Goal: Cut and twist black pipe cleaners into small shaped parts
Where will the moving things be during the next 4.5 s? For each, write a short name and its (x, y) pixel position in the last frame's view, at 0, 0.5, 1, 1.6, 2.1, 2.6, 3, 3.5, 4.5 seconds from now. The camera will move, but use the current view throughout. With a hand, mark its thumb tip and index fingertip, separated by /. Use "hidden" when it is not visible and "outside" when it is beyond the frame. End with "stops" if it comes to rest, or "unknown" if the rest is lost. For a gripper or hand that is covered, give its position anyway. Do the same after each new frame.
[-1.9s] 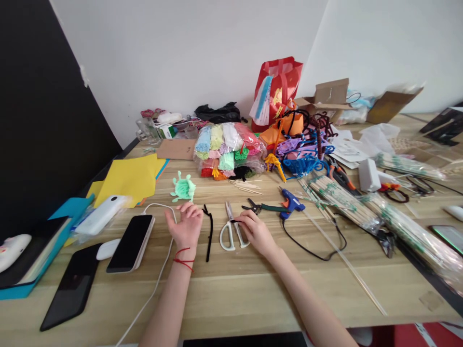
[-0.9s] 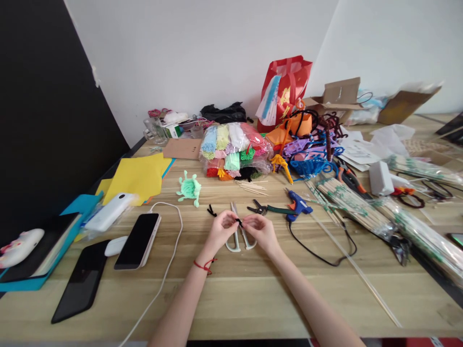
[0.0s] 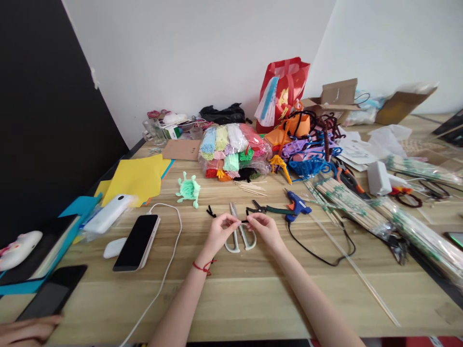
short black pipe cleaner: (245, 220) (243, 219) (240, 226) (233, 218) (229, 215) (226, 214) (227, 212) (226, 211) (225, 215)
green-handled wire cutters: (263, 209) (263, 209) (263, 209) (264, 216) (263, 206) (255, 213) (254, 218) (242, 230) (239, 233)
left hand: (241, 224)/(238, 223) (241, 224)/(239, 224) (241, 223)/(243, 231) (232, 216)/(234, 220) (228, 214)/(228, 214) (226, 213)/(228, 208) (227, 213)/(230, 208) (225, 212)/(226, 209) (225, 215)/(226, 214)
right hand: (249, 219)/(247, 219) (249, 221)/(248, 221) (251, 225)/(251, 213) (266, 229)/(266, 206) (278, 207)/(254, 206) (266, 235)/(248, 211) (257, 235)/(246, 222) (253, 252)/(234, 242) (248, 256)/(233, 247)

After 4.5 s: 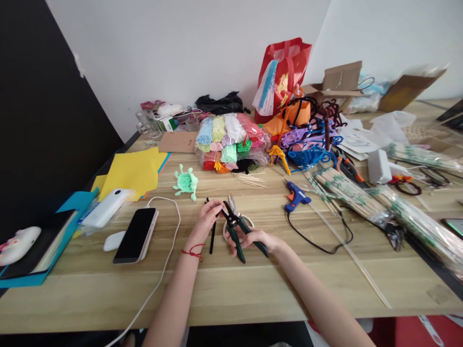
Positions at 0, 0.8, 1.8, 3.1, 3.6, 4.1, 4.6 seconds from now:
green-handled wire cutters: (236, 225) (233, 227) (237, 221) (240, 217) (240, 217) (243, 215) (263, 196)
right hand: (246, 246)/(231, 238) (236, 246)/(227, 240) (240, 238)/(229, 233) (241, 232)/(232, 229) (242, 232)/(232, 229) (245, 231)/(233, 224) (259, 209)/(270, 189)

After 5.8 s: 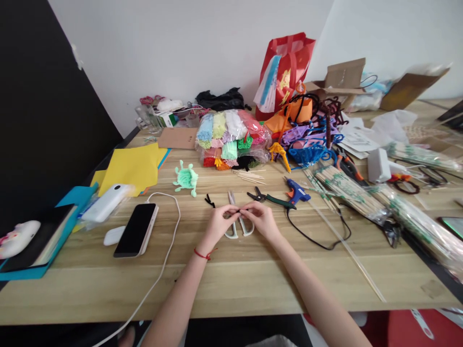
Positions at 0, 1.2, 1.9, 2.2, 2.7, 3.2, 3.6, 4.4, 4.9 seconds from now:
left hand: (241, 215)/(241, 210) (240, 212)/(239, 211) (239, 210)/(240, 217) (240, 212)/(241, 218) (241, 213)/(241, 220) (240, 213)/(241, 220) (241, 215)/(244, 221) (240, 214)/(243, 217) (240, 213)/(241, 215)
right hand: (242, 212)/(242, 210) (243, 213)/(243, 210) (244, 213)/(244, 220) stops

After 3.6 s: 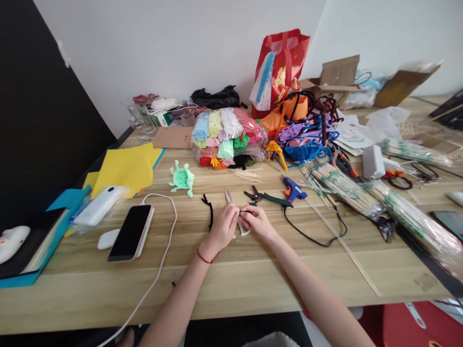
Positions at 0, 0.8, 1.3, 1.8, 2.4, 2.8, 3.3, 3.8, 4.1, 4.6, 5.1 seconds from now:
left hand: (238, 215)/(241, 220) (237, 214)/(240, 217) (237, 212)/(238, 214) (236, 210)/(237, 211) (236, 209)/(236, 209) (236, 210)/(235, 210) (237, 210)/(234, 219) (237, 211)/(232, 219) (237, 211)/(232, 218) stops
right hand: (240, 214)/(242, 220) (240, 213)/(240, 219) (240, 211)/(240, 218) (239, 211)/(237, 215) (239, 211)/(236, 214) (238, 216)/(234, 218) stops

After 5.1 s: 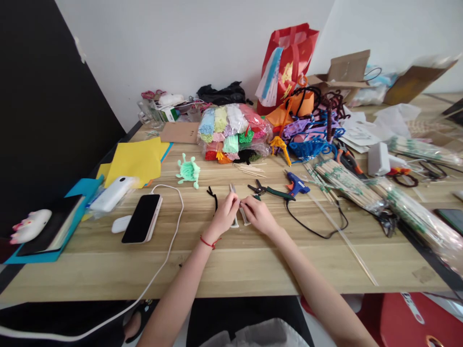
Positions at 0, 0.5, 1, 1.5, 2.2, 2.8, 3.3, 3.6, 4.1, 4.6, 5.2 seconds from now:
right hand: (243, 206)/(238, 208) (242, 205)/(239, 208) (245, 207)/(248, 212) (247, 203)/(243, 200) (244, 205)/(241, 205) (244, 206)/(244, 210) (247, 203)/(243, 199) (246, 206)/(239, 201) (245, 203)/(243, 204) (242, 202)/(245, 206) (243, 200)/(244, 201)

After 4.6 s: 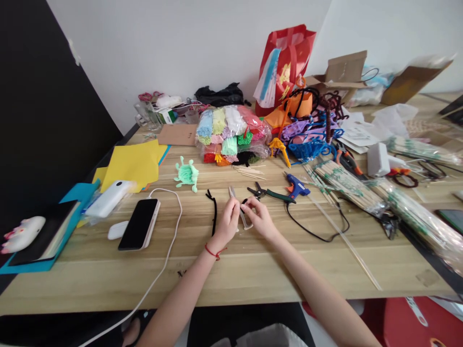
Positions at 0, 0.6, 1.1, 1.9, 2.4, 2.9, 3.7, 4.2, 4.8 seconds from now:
short black pipe cleaner: (244, 201) (243, 203) (241, 202) (246, 209) (247, 209) (246, 205) (244, 211) (244, 211) (244, 204)
left hand: (239, 205)/(240, 213) (236, 201)/(239, 204) (242, 205)/(243, 203) (241, 206)/(244, 208) (240, 206)/(243, 207) stops

